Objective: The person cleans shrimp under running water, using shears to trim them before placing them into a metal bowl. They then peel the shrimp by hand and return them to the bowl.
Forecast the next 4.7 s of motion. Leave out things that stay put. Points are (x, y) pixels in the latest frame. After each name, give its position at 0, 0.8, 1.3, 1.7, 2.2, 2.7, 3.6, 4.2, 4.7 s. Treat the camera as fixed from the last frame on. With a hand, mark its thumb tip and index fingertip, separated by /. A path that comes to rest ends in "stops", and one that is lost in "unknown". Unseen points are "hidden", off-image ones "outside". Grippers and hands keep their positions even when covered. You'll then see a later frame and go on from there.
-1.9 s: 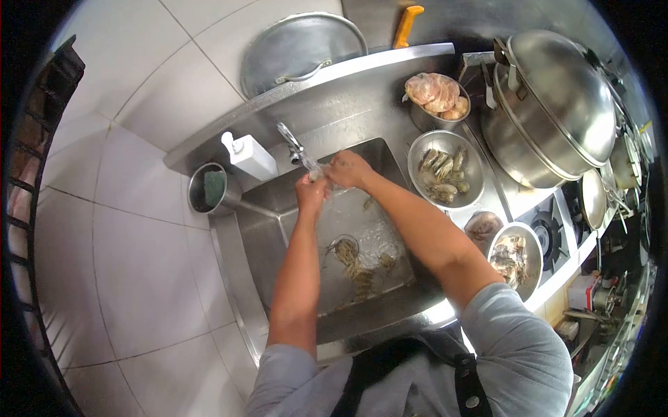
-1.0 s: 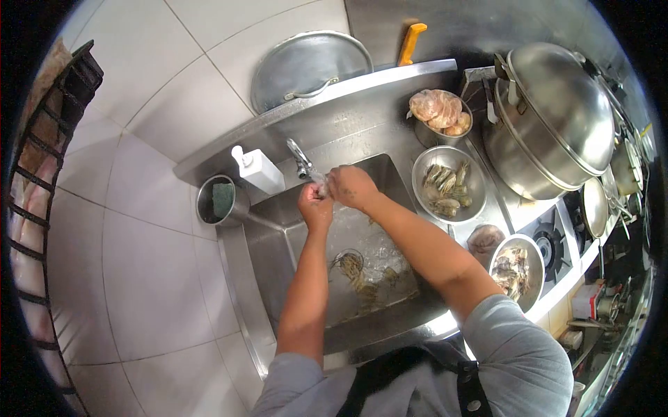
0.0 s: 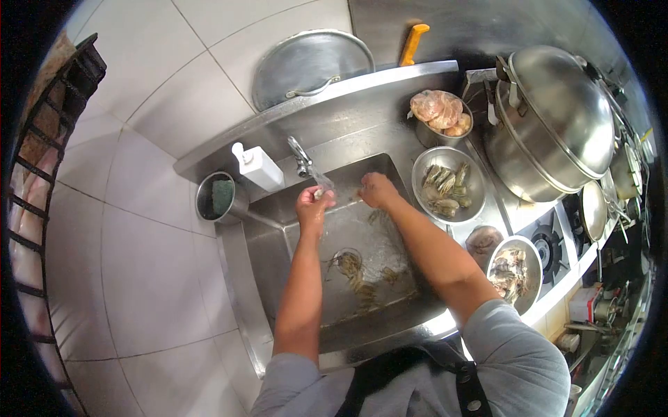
raw shrimp: (318, 194) (336, 192) (371, 207) (493, 264) (536, 294) hidden hidden hidden hidden
raw shrimp: hidden hidden hidden hidden hidden hidden (378, 174) (333, 191) (368, 247)
black-handled kitchen shears: (446, 265) (446, 265) (446, 265) (446, 265) (446, 265) (445, 264) (438, 253) (437, 268) (395, 278)
left hand: (327, 190)/(321, 185) (332, 187)/(328, 186) (364, 208)/(359, 204) (379, 249)/(374, 244) (455, 188)/(452, 183) (454, 186)/(444, 177) (375, 156)/(373, 160) (330, 180)/(329, 181) (370, 235)/(365, 235)
right hand: (361, 185)/(363, 179) (347, 191)/(346, 183) (384, 195)/(379, 186) (499, 264)/(493, 254) (537, 297)/(537, 286) (468, 323)/(466, 315) (446, 283)/(456, 276) (450, 295)/(457, 292) (421, 299)/(415, 306)

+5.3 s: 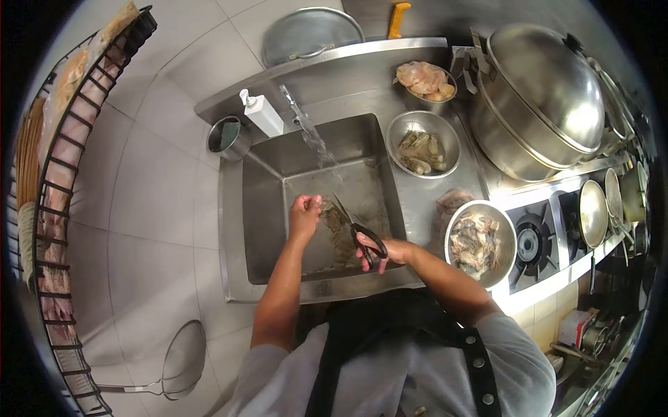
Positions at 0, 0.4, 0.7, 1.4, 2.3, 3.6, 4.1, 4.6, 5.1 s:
raw shrimp: (313, 203) (297, 216) (298, 216) (308, 202) (320, 205) (312, 168) (309, 128) (303, 132) (303, 131)
black-handled kitchen shears: (356, 229) (332, 233) (335, 235) (343, 236) (354, 226) (416, 220) (415, 202) hidden hidden
left hand: (321, 196)/(317, 200) (306, 208)/(302, 211) (307, 211)/(303, 214) (310, 197)/(308, 197) (323, 196)/(320, 199) (322, 164)/(315, 161) (318, 120)/(317, 120) (302, 127)/(308, 127) (303, 128)/(307, 125)
right hand: (359, 232)/(362, 255) (336, 236)/(342, 260) (332, 241)/(345, 259) (353, 232)/(345, 264) (353, 227)/(356, 248) (407, 236)/(417, 238) (348, 178)/(351, 170) (305, 131)/(311, 132) (306, 128)/(313, 132)

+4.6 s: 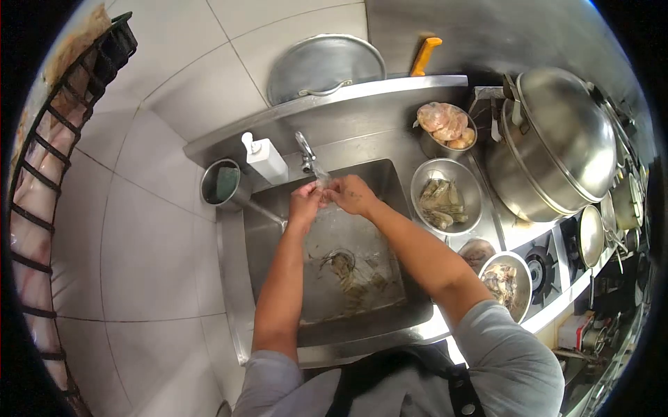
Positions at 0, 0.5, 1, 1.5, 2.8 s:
right hand: (326, 190)/(332, 190) (327, 185)/(334, 189) (332, 178)/(336, 181) (333, 179)/(339, 182) (338, 171)/(346, 173)

